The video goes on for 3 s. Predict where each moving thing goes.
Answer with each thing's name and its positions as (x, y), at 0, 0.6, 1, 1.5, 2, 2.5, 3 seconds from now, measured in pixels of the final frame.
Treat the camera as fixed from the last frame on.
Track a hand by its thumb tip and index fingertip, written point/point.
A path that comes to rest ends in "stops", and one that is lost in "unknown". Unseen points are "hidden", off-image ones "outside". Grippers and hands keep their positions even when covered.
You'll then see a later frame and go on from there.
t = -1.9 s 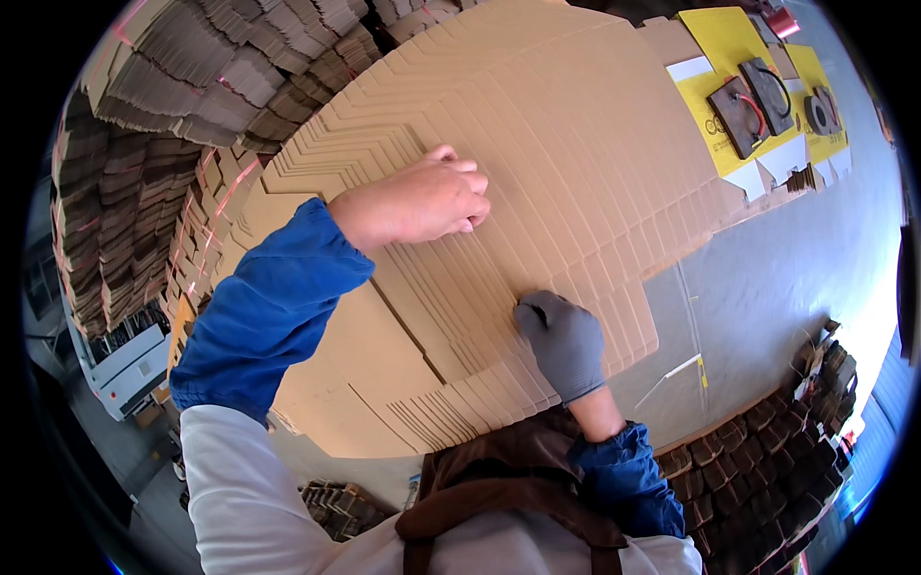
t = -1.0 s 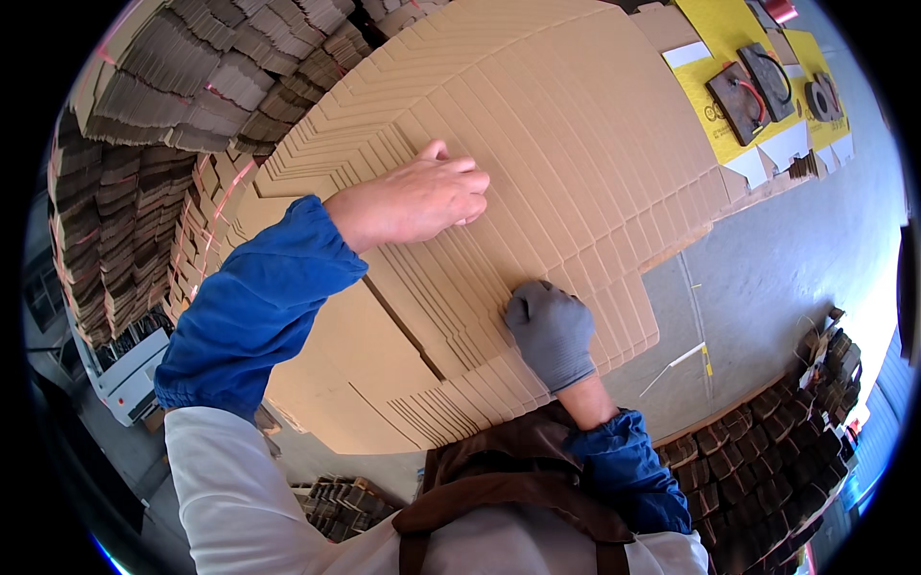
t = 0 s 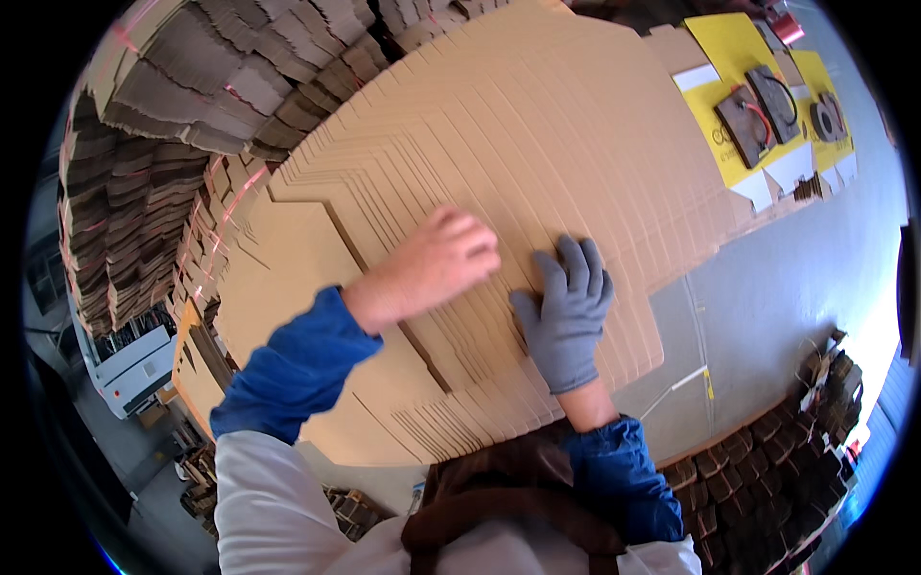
fanned stack of flat brown cardboard sheets: (501, 218) (494, 224) (496, 224) (491, 218) (486, 220) (484, 222) (485, 228)
left hand: (481, 274)/(483, 266) (494, 310)/(494, 294) (493, 305)/(497, 286) (498, 309)/(497, 286) (490, 315)/(486, 295) (485, 317)/(482, 297) (483, 319)/(476, 299)

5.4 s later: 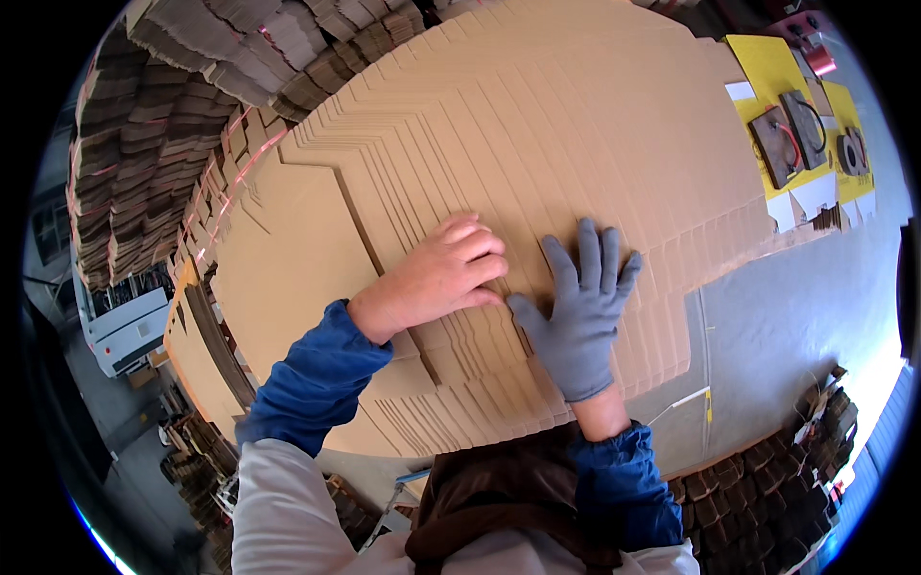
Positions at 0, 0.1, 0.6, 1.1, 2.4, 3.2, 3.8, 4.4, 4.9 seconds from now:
fanned stack of flat brown cardboard sheets: (515, 213) (519, 213) (506, 212) (503, 213) (504, 217) (491, 217) (495, 218) (491, 222) (485, 220)
left hand: (495, 304)/(495, 276) (493, 304)/(493, 279) (496, 304)/(497, 283) (493, 309)/(491, 287) (484, 311)/(489, 286) (478, 309)/(473, 287) (475, 311)/(472, 289) (461, 276)/(452, 245) (462, 274)/(444, 249)

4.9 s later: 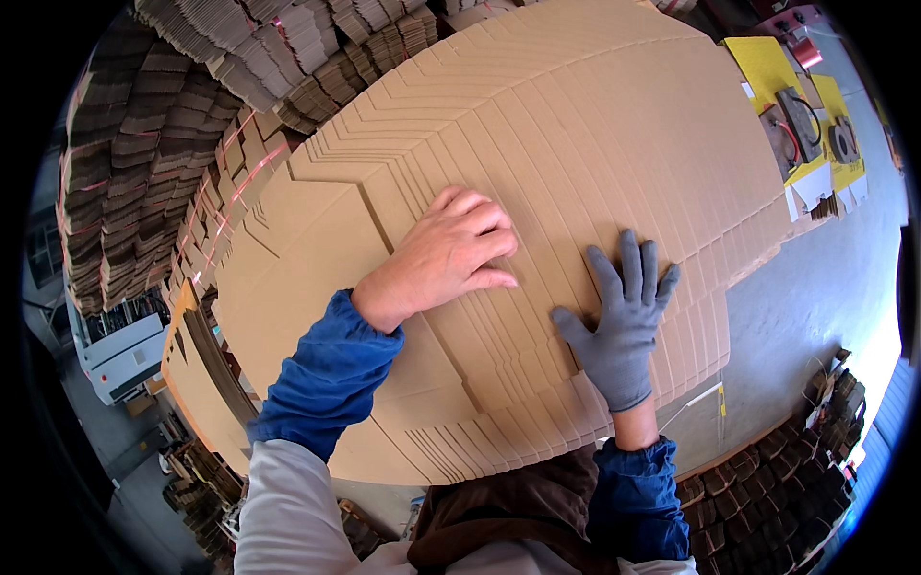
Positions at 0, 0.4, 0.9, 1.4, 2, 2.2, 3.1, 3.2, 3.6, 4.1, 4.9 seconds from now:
fanned stack of flat brown cardboard sheets: (535, 227) (536, 233) (527, 231) (527, 233) (530, 234) (529, 233) (515, 234) (516, 235) (516, 235) (510, 238) (505, 240)
left hand: (511, 286)/(493, 259) (506, 284)/(496, 256) (505, 314)/(499, 292) (503, 317)/(494, 295) (499, 314)/(490, 293) (499, 315)/(494, 293) (485, 328)/(477, 304) (484, 327)/(476, 303) (481, 324)/(473, 302) (481, 328)/(470, 308) (474, 331)/(460, 314)

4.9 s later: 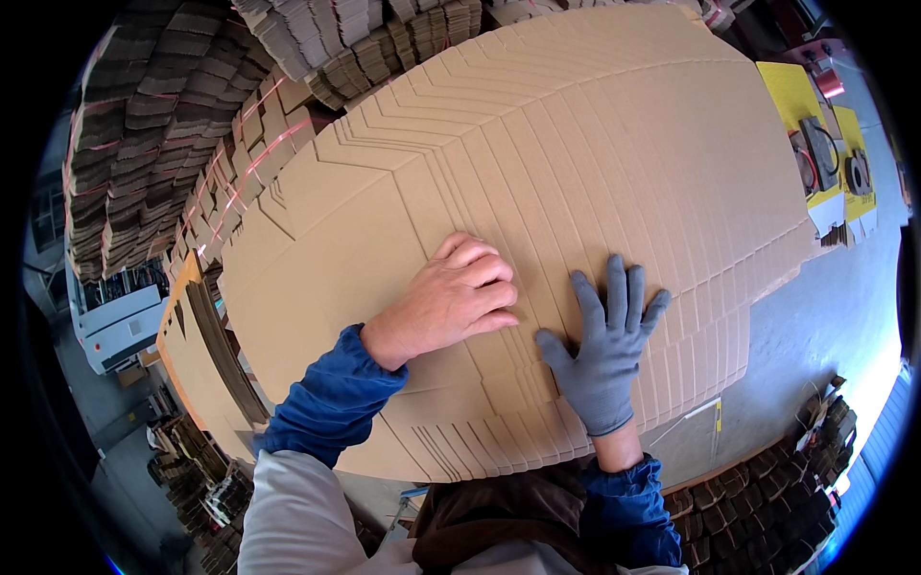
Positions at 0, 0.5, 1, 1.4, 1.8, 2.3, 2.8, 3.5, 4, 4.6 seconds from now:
left hand: (511, 323)/(500, 305) (508, 331)/(501, 311) (500, 338)/(493, 317) (497, 342)/(492, 322) (497, 342)/(490, 320) (497, 342)/(488, 320) (498, 343)/(487, 320) (503, 350)/(474, 329) (513, 346)/(476, 328) (511, 355)/(472, 331)
right hand: (546, 334)/(579, 275) (529, 339)/(560, 281) (531, 339)/(562, 280) unknown

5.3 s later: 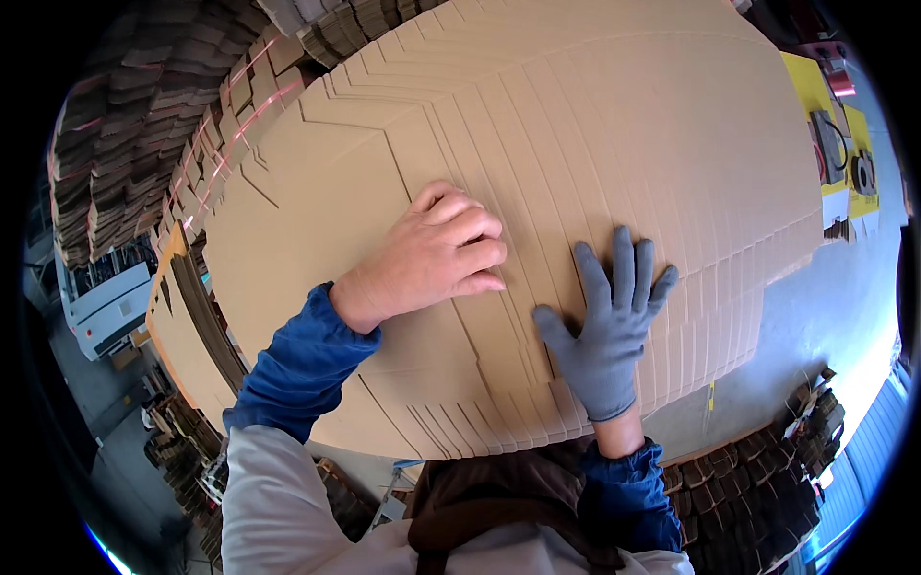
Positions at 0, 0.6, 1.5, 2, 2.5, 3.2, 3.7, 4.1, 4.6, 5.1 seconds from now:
fanned stack of flat brown cardboard sheets: (550, 206) (556, 205) (485, 207) (516, 200) (537, 203) (529, 206) (538, 203) (534, 206) stops
left hand: (493, 293)/(484, 264) (494, 299)/(484, 267) (511, 330)/(460, 295) (514, 319)/(476, 290) (498, 340)/(496, 312) (420, 181)/(423, 157) (401, 133)/(402, 110) (411, 115)/(405, 112) (421, 107)/(411, 110) (422, 105)/(416, 104)
right hand: (544, 310)/(580, 248) (544, 311)/(581, 248) (554, 311)/(594, 250) (545, 312)/(585, 252) (540, 309)/(579, 249) (542, 306)/(579, 247) (500, 347)/(509, 309) (500, 345)/(508, 307) (502, 344)/(510, 304) (507, 343)/(515, 303)

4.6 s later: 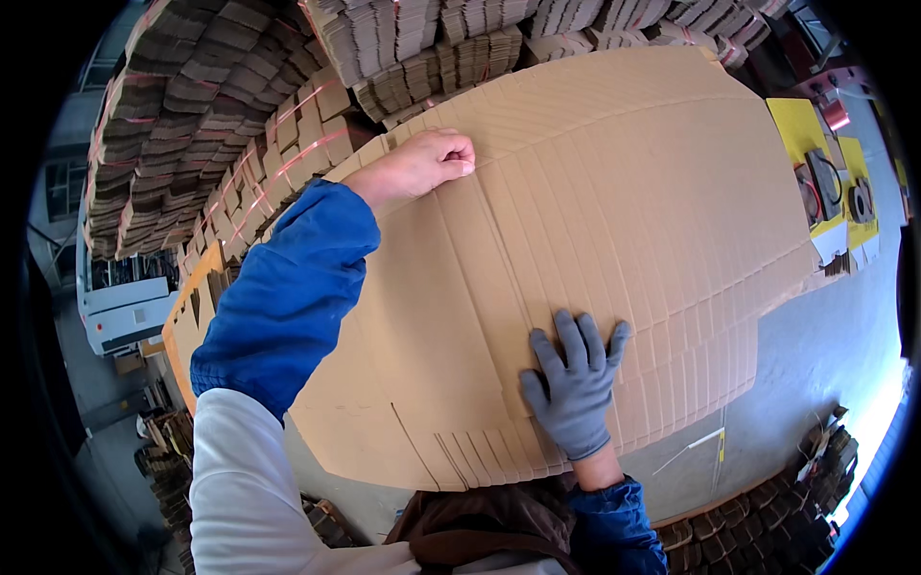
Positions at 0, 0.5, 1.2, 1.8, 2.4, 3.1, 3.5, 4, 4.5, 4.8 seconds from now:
fanned stack of flat brown cardboard sheets: (554, 256) (556, 257) (556, 264) (540, 265) (548, 265) (549, 268) (532, 266) stops
left hand: (469, 167)/(460, 169) (470, 166)/(464, 164) (498, 255)/(498, 240) (508, 336)/(508, 315) (502, 335)/(499, 314) (502, 334)/(500, 312) (453, 348)/(442, 266) (467, 347)/(450, 261) (467, 340)/(451, 254) (472, 341)/(452, 250)
right hand: (527, 373)/(537, 337) (532, 372)/(542, 335) (549, 352)/(563, 314) (551, 354)/(567, 314) (551, 354)/(566, 314) (542, 355)/(561, 312) (527, 363)/(552, 316) stops

